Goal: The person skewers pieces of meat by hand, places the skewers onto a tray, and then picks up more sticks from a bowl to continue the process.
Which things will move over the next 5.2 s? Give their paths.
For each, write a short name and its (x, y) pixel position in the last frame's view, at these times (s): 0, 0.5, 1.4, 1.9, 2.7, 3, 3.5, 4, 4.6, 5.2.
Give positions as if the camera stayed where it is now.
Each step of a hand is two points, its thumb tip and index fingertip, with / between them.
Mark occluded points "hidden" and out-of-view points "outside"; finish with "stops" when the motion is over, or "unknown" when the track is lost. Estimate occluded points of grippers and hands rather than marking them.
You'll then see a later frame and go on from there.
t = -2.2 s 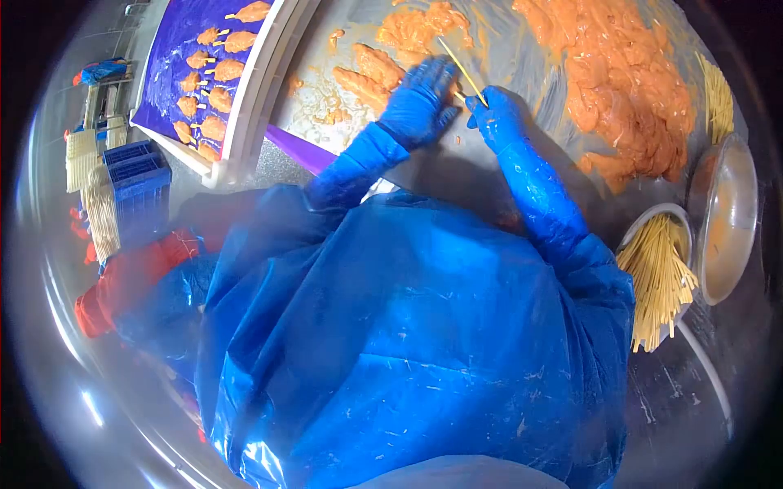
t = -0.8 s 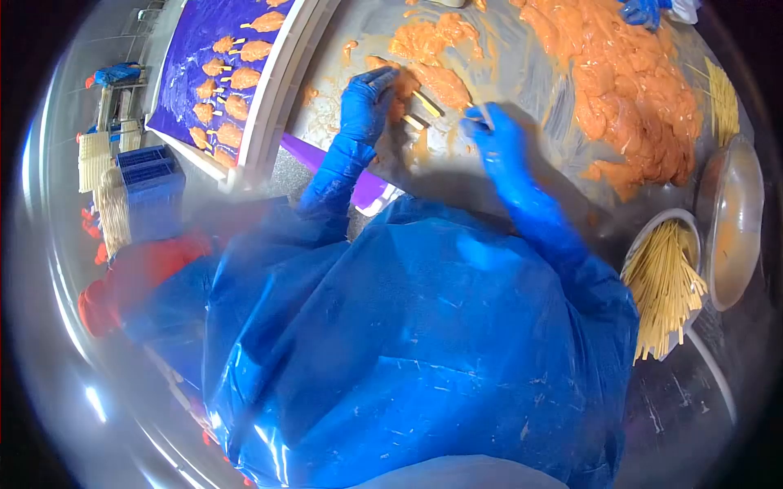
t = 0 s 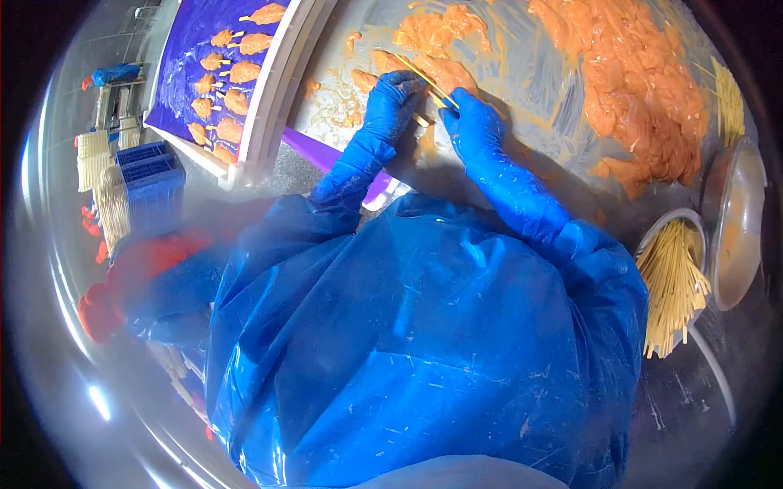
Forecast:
flat bamboo stick: (428, 81) (428, 80) (614, 168) (604, 175) (561, 109) (585, 138) (605, 206) (573, 209) (577, 206) (577, 204)
orange marinated meat piece: hidden hidden hidden (563, 138) (561, 129) (572, 148) (584, 185) (569, 176) (565, 178) (564, 183)
left hand: (421, 96)/(423, 84) (403, 86)/(400, 59) (584, 151)/(603, 143) (558, 155)/(574, 128) (546, 142)/(546, 129) (535, 135)/(545, 134) (562, 183)/(593, 168) (555, 177)/(576, 160) (561, 172)/(572, 172) (557, 181)/(571, 176)
right hand: (440, 110)/(453, 109) (441, 111)/(453, 109) (604, 198)/(597, 188) (596, 203)/(591, 195) (555, 135)/(566, 128) (582, 165)/(588, 150) (597, 247)/(606, 230) (579, 257)/(585, 238) (586, 249)/(590, 231) (589, 245)/(591, 227)

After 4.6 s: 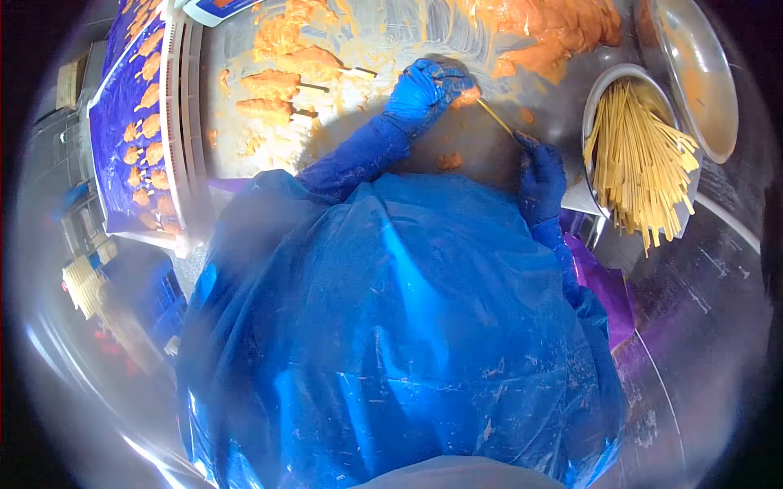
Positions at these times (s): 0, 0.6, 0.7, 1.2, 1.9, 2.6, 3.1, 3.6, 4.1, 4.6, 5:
flat bamboo stick: (494, 116) (490, 114) (488, 114) (480, 110) (468, 105) (460, 104) (459, 105) (448, 98) (448, 98) (441, 93) (462, 104)
orange marinated meat piece: (465, 95) (465, 100) (464, 102) (453, 98) (445, 97) (433, 96) (428, 91) (423, 88) (417, 87) (415, 85) (429, 88)
left hand: (456, 91)/(470, 86) (459, 102)/(472, 90) (460, 102)/(471, 90) (443, 97)/(451, 80) (447, 101)/(454, 83) (436, 95)/(443, 79) (418, 80)/(423, 68) (418, 83)/(425, 71) (405, 77)/(406, 64) (409, 76)/(413, 68) (440, 100)/(440, 56)
right hand: (527, 156)/(521, 136) (528, 151)/(519, 130) (525, 147)/(515, 128) (517, 137)/(506, 121) (501, 126)/(490, 111) (493, 119)/(485, 105) (484, 118)/(478, 104) (477, 112)/(472, 100) (474, 107)/(468, 97) (469, 102)/(463, 91) (494, 126)/(495, 117)

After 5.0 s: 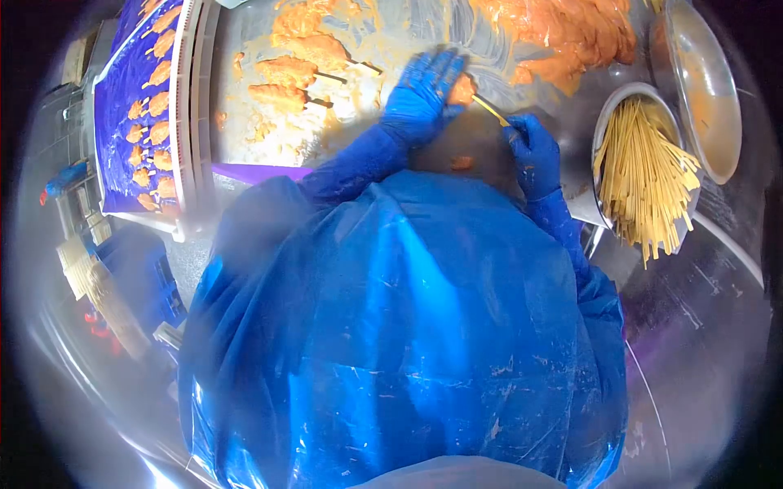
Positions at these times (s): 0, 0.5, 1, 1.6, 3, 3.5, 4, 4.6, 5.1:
orange meat skewer: (280, 97) (280, 97) (280, 97) (280, 97) (140, 205) (130, 201) (133, 226) (141, 190) (138, 187)
orange meat skewer: (288, 71) (288, 71) (288, 71) (288, 71) (288, 71) (288, 71) (290, 72) (263, 66) (138, 49)
flat bamboo stick: (487, 108) (495, 113) (502, 114) (510, 116) (134, 46) (133, 48) (133, 48) (133, 48) hidden
orange marinated meat piece: (458, 88) (456, 85) (447, 78) (472, 87) (165, 22) stops
left hand: (458, 101)/(463, 58) (481, 122)/(492, 76) (501, 141)/(521, 98) (371, 116)/(379, 108) (155, 237)/(161, 228) (142, 223)/(146, 219) (143, 235)/(146, 231) (142, 207)/(145, 204) (144, 207)/(147, 204)
right hand: (509, 132)/(509, 123) (504, 128)/(506, 124) (505, 124)/(505, 119) (528, 129)/(526, 131) (144, 66)/(150, 55) (363, 94)/(371, 83) (358, 85)/(366, 79) (330, 81)/(334, 77) (162, 36)/(165, 33)

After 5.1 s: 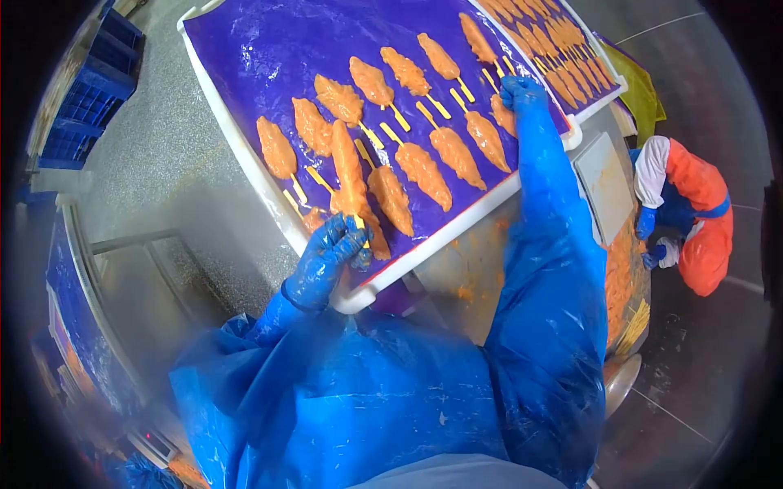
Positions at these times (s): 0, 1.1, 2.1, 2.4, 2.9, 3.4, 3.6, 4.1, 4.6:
orange meat skewer: (349, 174) (361, 168) (228, 40) (208, 28) (210, 30) stops
orange meat skewer: hidden (529, 283) (418, 71) outside (237, 13) stops
left hand: (364, 237)/(366, 235) (364, 240)/(367, 236) (206, 76)/(216, 75) (221, 39)/(224, 32) (224, 41)/(220, 40) (240, 50)/(245, 43) (261, 118)/(271, 88) (530, 382)/(537, 371) (547, 350)/(551, 348)
right hand: (500, 86)/(500, 86) (529, 318)/(533, 316) (424, 135)/(428, 132) (264, 30)/(271, 26) (255, 28)/(258, 26) (288, 34)/(291, 33) (418, 221)/(417, 207) (557, 412)/(558, 415) (552, 406)/(557, 406)

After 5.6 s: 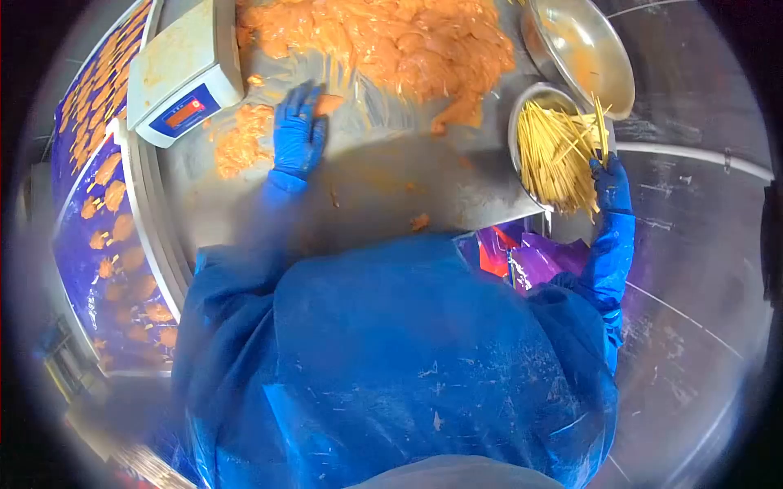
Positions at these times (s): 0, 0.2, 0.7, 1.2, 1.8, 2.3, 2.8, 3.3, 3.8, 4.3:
bunch of bamboo sticks: (601, 130) (596, 130) (596, 120) (490, 123) (428, 143) (407, 157) (409, 141) (409, 141) (404, 143) (389, 144)
orange marinated meat piece: (325, 105) (344, 119) (347, 146) (311, 191) (311, 191) (317, 205) (324, 198) stops
flat bamboo stick: hidden hidden hidden (455, 138) (407, 149) (385, 171) (388, 165) (388, 165) (387, 166) (382, 164)
left hand: (331, 122)/(330, 90) (332, 131)/(329, 103) (320, 149)/(325, 122) (294, 174)/(300, 151) (324, 144)/(333, 121) (329, 183)/(328, 168) (337, 178)/(342, 164) stops
right hand: (591, 158)/(594, 154) (594, 161)/(598, 150) (596, 158)/(597, 143) (478, 169)/(477, 153) (417, 189)/(413, 187) (425, 178)/(428, 170) (425, 164)/(427, 156) (422, 167)/(423, 159) (421, 165)/(424, 156) (414, 161)/(415, 151)

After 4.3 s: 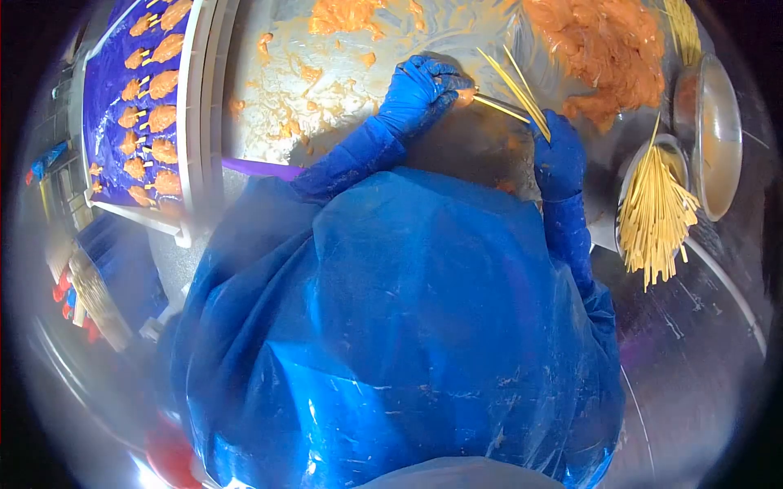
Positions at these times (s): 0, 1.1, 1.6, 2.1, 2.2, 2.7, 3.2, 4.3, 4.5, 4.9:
bunch of bamboo sticks: (520, 93) (510, 86) (493, 81) (497, 87) (494, 88) (479, 82) (479, 80) (473, 67) (480, 69) (496, 71)
orange marinated meat piece: (464, 94) (442, 91) (440, 88) (440, 85) (438, 84) (436, 86) (437, 87) (437, 84) (435, 82) (462, 95)
flat bamboo stick: (500, 108) (488, 106) (482, 105) (486, 106) (485, 106) (477, 104) (479, 103) (477, 91) (478, 92) (487, 101)
left hand: (453, 96)/(468, 83) (430, 92)/(441, 75) (430, 90)/(439, 73) (422, 83)/(427, 72) (421, 84)/(427, 72) (424, 86)/(430, 73) (415, 82)/(412, 64) (423, 85)/(417, 71) (417, 78)/(418, 56) (463, 116)/(464, 62)
right hand: (536, 126)/(541, 116) (514, 119)/(516, 118) (503, 114)/(504, 114) (507, 120)/(513, 109) (508, 121)/(515, 109) (495, 114)/(501, 105) (493, 113)/(497, 106) (493, 94)/(498, 89) (494, 99)/(494, 95) (502, 110)/(503, 111)

